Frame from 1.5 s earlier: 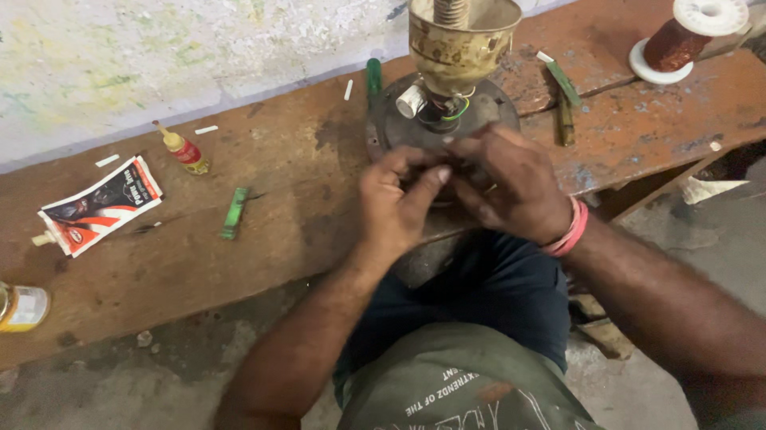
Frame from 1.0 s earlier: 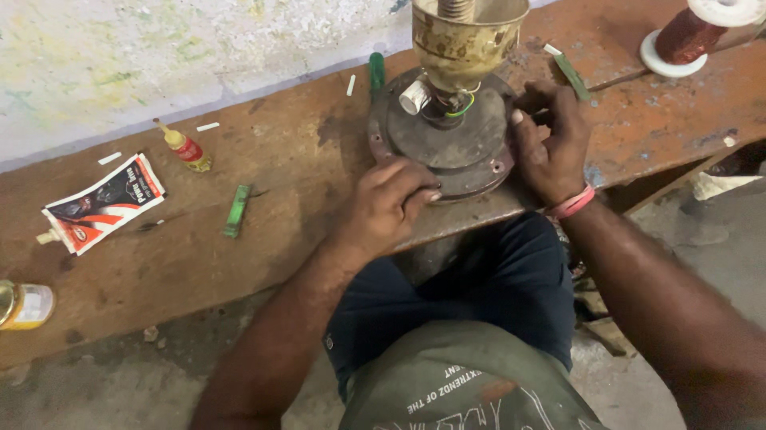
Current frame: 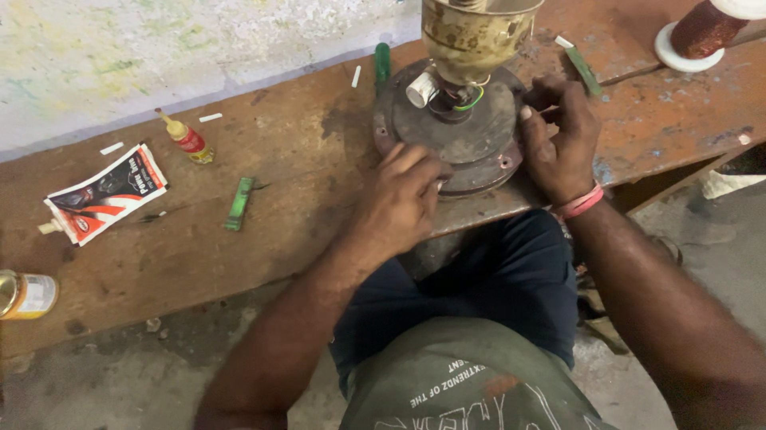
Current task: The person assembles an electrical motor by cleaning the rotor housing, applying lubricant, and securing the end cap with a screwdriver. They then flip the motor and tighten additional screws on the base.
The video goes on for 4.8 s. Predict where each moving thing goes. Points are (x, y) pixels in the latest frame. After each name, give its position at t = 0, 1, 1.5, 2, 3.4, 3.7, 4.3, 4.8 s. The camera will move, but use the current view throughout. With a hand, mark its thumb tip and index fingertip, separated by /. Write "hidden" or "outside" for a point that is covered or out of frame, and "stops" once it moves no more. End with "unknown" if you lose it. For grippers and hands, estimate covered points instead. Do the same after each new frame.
small metal screw: (444, 179) (439, 182) (439, 177) (441, 180) hidden (387, 125) stops
left hand: (436, 187)/(445, 171) (456, 186)/(434, 174) (450, 187)/(433, 173) (450, 188)/(436, 172) (374, 71)/(369, 67) (389, 126)/(379, 124) (383, 122)/(375, 121) (383, 62)/(361, 60)
right hand: (527, 107)/(538, 88) (525, 108)/(536, 90) (526, 109)/(536, 91) (524, 107)/(534, 90) (524, 104)/(528, 107) (524, 106)/(530, 104) (525, 103)/(531, 104) (530, 102)/(535, 101)

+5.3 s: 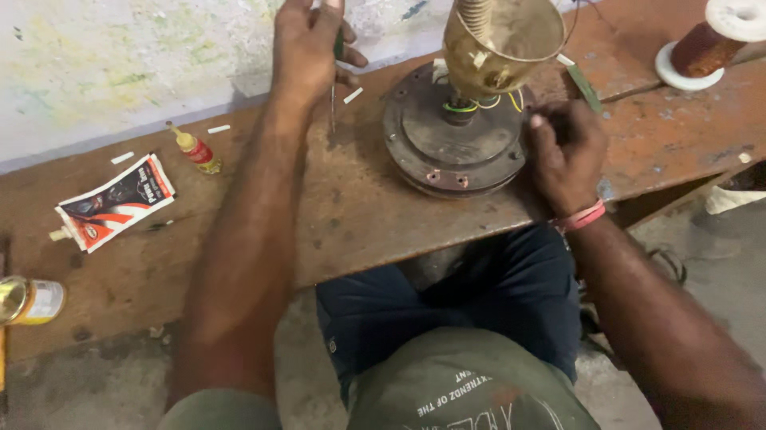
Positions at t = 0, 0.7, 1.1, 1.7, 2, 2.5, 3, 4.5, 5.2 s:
ceiling fan motor with downrod and canopy: (460, 109) (452, 116) (456, 113) (456, 119) (456, 125) (458, 125) (457, 130) (453, 109) (454, 110)
green-handled screwdriver: (336, 57) (381, 49) (374, 59) (374, 57) (373, 57) (377, 68) (379, 31) (353, 34) hidden
left hand: (333, 6)/(336, 7) (388, 100)/(398, 78) (384, 113)/(392, 100) (383, 112)/(393, 102) (384, 112)/(393, 103) (385, 114)/(392, 104) (384, 80)/(349, 9) outside/(374, 28) (343, 2)/(366, 24)
right hand: (541, 119)/(547, 116) (377, 46)/(392, 5) (378, 55)/(371, 8) unknown

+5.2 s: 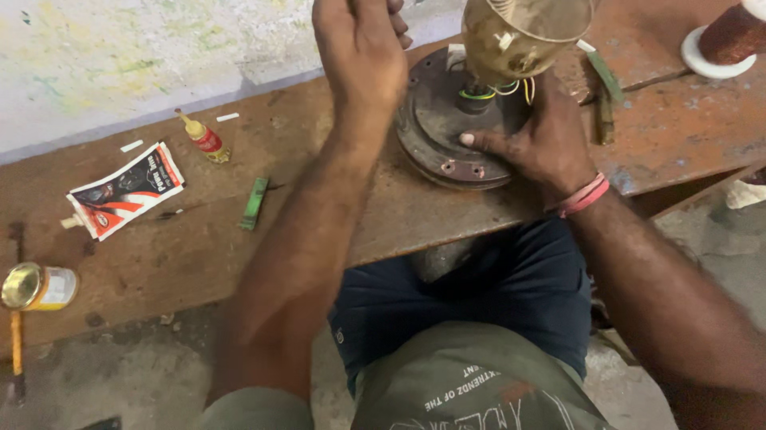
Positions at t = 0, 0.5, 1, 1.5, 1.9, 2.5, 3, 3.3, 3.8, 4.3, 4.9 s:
ceiling fan motor with downrod and canopy: (475, 100) (475, 98) (477, 98) (475, 100) (476, 98) (482, 91) (478, 93) (482, 90) (477, 96) (479, 95) (491, 87)
green-handled screwdriver: hidden hidden hidden (401, 24) (396, 34) outside outside outside (396, 58) (378, 117) (398, 126)
left hand: outside/(387, 6) outside/(412, 6) outside/(413, 4) outside outside outside outside outside (425, 67)/(409, 78) (413, 130)/(398, 117) (435, 117)/(414, 123)
right hand: (466, 143)/(507, 62) (466, 143)/(503, 63) (465, 142)/(511, 58) (464, 143)/(507, 61) (465, 142)/(512, 57) (469, 139)/(508, 57) (467, 139)/(507, 60) (470, 134)/(515, 51) (486, 184)/(547, 128) (540, 54)/(542, 41) (546, 76)/(532, 46)

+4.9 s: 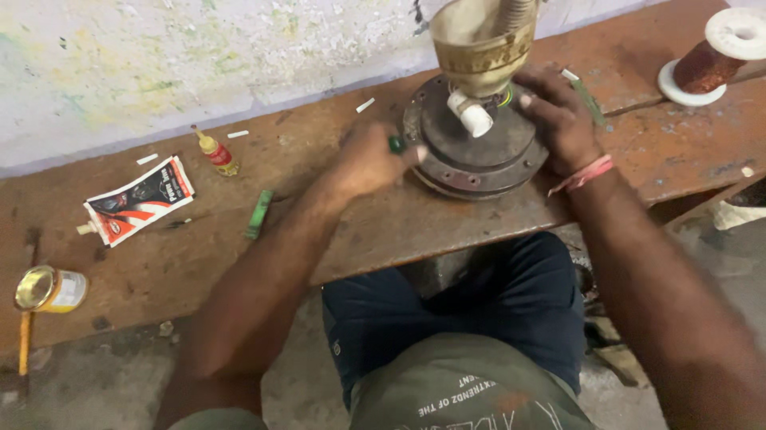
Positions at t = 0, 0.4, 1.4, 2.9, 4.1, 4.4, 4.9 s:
green-handled screwdriver: (393, 146) (387, 64) (373, 33) (396, 38) (386, 84) (410, 77) (404, 155)
left hand: (426, 138)/(408, 144) outside/(386, 18) (402, 8)/(402, 14) (415, 20)/(428, 23) (411, 88)/(393, 92) (430, 93)/(416, 94) (430, 164)/(413, 163)
right hand: (527, 103)/(515, 78) (532, 103)/(518, 82) (530, 106)/(515, 84) (467, 185)/(507, 99) (473, 181)/(517, 97) (481, 177)/(542, 124) (528, 83)/(539, 67)

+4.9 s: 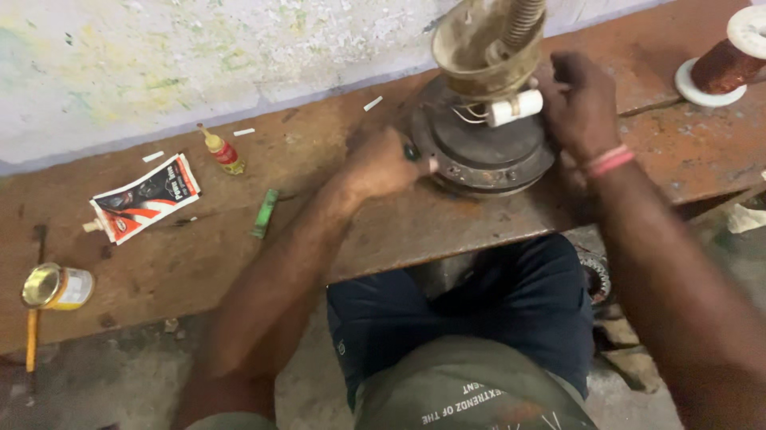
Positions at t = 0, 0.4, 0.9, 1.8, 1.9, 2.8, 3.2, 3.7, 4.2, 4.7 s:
green-handled screwdriver: (409, 153) (395, 127) (381, 92) (404, 35) (411, 38) hidden hidden hidden hidden hidden
left hand: (436, 162)/(418, 161) (424, 129)/(409, 131) (373, 33)/(383, 41) (429, 12)/(439, 30) (434, 20)/(444, 31) (439, 6)/(456, 35) outside/(445, 22) (417, 5)/(434, 44) (414, 3)/(427, 40) (415, 5)/(432, 27)
right hand: (538, 79)/(549, 62) (534, 104)/(530, 86) (542, 82)/(531, 65) (541, 84)/(529, 69) (542, 84)/(532, 68) (544, 82)/(532, 77) stops

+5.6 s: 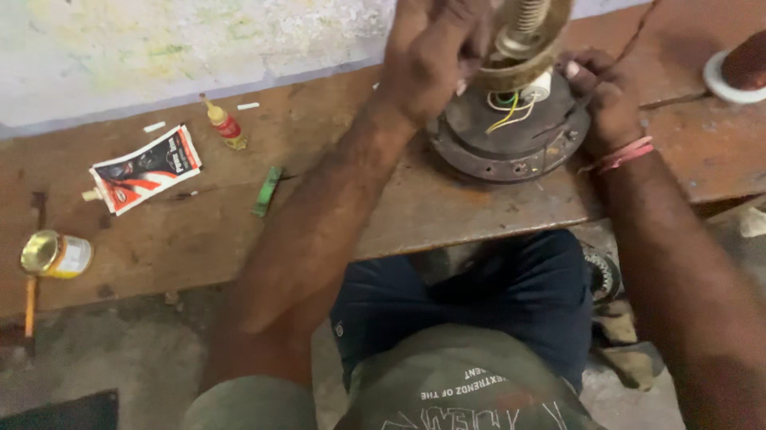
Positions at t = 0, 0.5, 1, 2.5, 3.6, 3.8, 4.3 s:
ceiling fan motor with downrod and canopy: (507, 98) (520, 93) (528, 81) (527, 96) (507, 90) stops
left hand: outside/(475, 40) outside/(481, 19) outside/(482, 5) (534, 77)/(537, 77) outside outside outside

